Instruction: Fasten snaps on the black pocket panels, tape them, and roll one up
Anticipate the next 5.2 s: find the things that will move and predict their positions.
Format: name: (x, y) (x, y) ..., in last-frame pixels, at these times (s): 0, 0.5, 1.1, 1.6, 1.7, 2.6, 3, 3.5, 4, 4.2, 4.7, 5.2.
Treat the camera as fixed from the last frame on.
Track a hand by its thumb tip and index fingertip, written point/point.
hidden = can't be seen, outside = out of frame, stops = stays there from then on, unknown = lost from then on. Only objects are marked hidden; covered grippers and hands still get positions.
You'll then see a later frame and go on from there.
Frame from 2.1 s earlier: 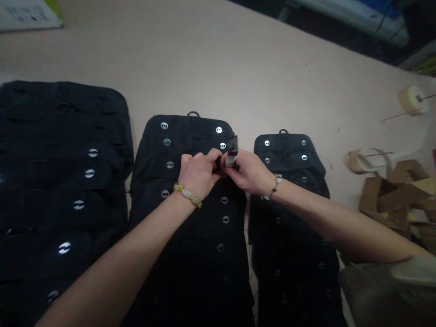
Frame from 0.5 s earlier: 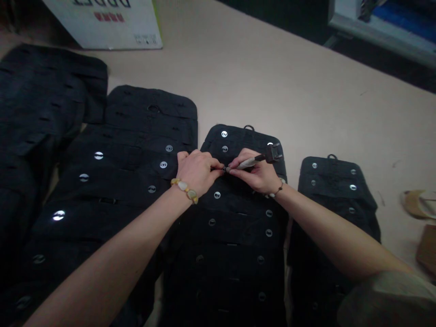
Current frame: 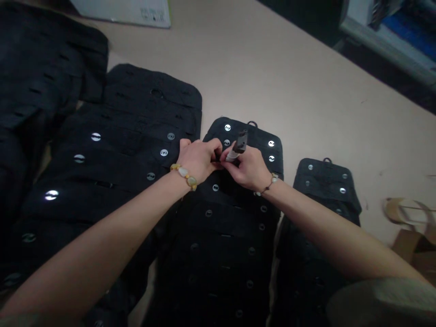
white-handled tool with black pronged head: (237, 148) (216, 147) (269, 128) (260, 126) (251, 127) (227, 123) (272, 124) (312, 151) (309, 149) (291, 143) (298, 136) (278, 152)
left hand: (222, 163)/(219, 157) (224, 164)/(215, 158) (230, 143)/(230, 143) (229, 145)/(227, 142) (229, 144)/(226, 137) (225, 146)/(221, 137) (232, 145)/(232, 136) (274, 161)/(270, 160) (274, 161)/(271, 157) (271, 160)/(271, 151) (269, 162)/(271, 148) (266, 160)/(269, 150)
right hand: (226, 163)/(223, 163) (221, 162)/(216, 160) (238, 139)/(242, 137) (233, 141)/(235, 139) (230, 142)/(230, 141) (225, 141)/(223, 140) (247, 137)/(250, 133) (288, 161)/(287, 154) (284, 159)/(283, 155) (276, 159)/(276, 156) (278, 154)/(277, 151) (275, 160)/(270, 160)

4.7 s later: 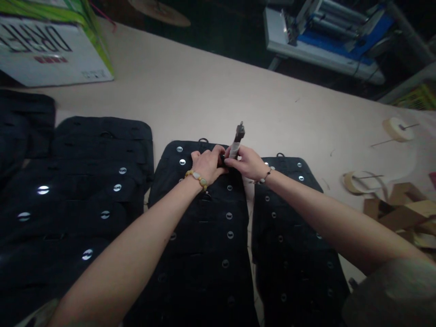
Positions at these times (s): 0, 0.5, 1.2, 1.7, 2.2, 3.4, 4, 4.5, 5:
white-handled tool with black pronged head: (237, 142) (228, 158) (251, 137) (250, 137) (221, 135) (237, 130) (195, 129) (177, 125) (169, 130)
left hand: (225, 168)/(224, 156) (222, 167)/(223, 158) (226, 153)/(226, 152) (225, 153)/(225, 152) unknown
right hand: (226, 160)/(226, 158) (226, 166)/(224, 167) (233, 148)/(233, 144) (231, 150)/(232, 147) (223, 150)/(222, 150) (220, 138)/(224, 135) (178, 144)/(184, 142) (176, 144)/(176, 143) (174, 144)/(172, 143)

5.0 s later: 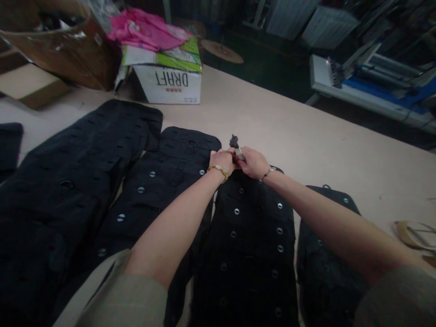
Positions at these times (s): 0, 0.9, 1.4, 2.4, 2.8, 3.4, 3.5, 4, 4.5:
white-handled tool with black pronged head: (237, 148) outside hidden outside outside outside outside outside outside
left hand: (241, 165)/(234, 159) (175, 323)/(182, 308) unknown
right hand: (238, 160)/(236, 159) outside unknown

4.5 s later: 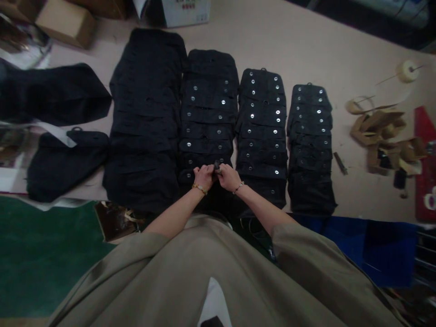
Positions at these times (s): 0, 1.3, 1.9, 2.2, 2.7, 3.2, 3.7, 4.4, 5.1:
white-handled tool with black pronged head: (218, 168) (228, 172) (232, 166) (203, 168) (198, 172) (191, 172) (178, 170) (202, 151) (189, 153)
left hand: (215, 174)/(215, 171) (213, 178)/(216, 168) (188, 174)/(189, 173) (188, 176)/(190, 173) (188, 176)/(189, 174) (186, 175)/(186, 170) (185, 176)/(185, 169) (187, 164)/(189, 161) (189, 160)/(185, 160)
right hand: (218, 174)/(215, 172) (219, 174)/(220, 174) (218, 169)/(218, 167) (191, 173)/(192, 172) (189, 175)/(189, 175) (185, 174)/(186, 176) (183, 176)/(180, 174) (191, 159)/(192, 160) (189, 160)/(187, 160)

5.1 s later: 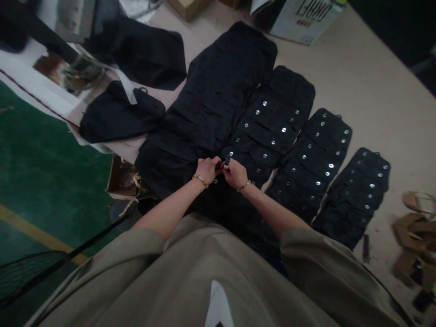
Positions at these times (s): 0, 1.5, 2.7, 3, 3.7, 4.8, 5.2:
white-handled tool with black pronged head: (227, 163) (271, 191) (255, 195) (286, 185) (280, 177) (266, 181) (268, 162)
left hand: (223, 169)/(219, 166) (251, 183)/(252, 184) (248, 183)/(251, 179) (257, 176)/(259, 174) (257, 170)/(259, 170) (252, 169)/(255, 167) (231, 153)/(231, 154)
right hand: (224, 169)/(222, 168) (259, 186)/(257, 186) (253, 187)/(248, 187) (274, 183)/(271, 182) (265, 174)/(265, 171) (261, 174)/(258, 173) (251, 160)/(251, 158)

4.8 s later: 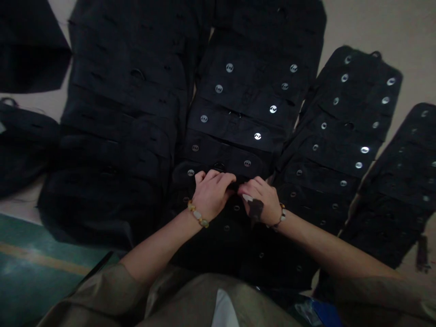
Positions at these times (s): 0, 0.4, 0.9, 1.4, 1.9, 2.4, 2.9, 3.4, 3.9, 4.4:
white-handled tool with black pronged head: (253, 206) (240, 192) (210, 175) (181, 167) (198, 193) (221, 146) (202, 145) (182, 162) (229, 162) (206, 163)
left hand: (229, 187)/(233, 183) (186, 171)/(189, 171) (184, 169)/(188, 168) (180, 166)/(183, 162) (182, 166)/(184, 164) (191, 145)/(195, 145) (188, 140)/(189, 141) (188, 143)/(188, 142) (183, 144)/(189, 140) (174, 144)/(178, 143)
right hand: (243, 193)/(238, 192) (211, 188)/(207, 188) (190, 173)/(187, 175) (181, 170)/(178, 169) (187, 178)/(185, 181) (196, 147)/(196, 145) (193, 144)/(189, 146) (197, 152)/(191, 153) (200, 151)/(198, 148) (192, 147)/(190, 150)

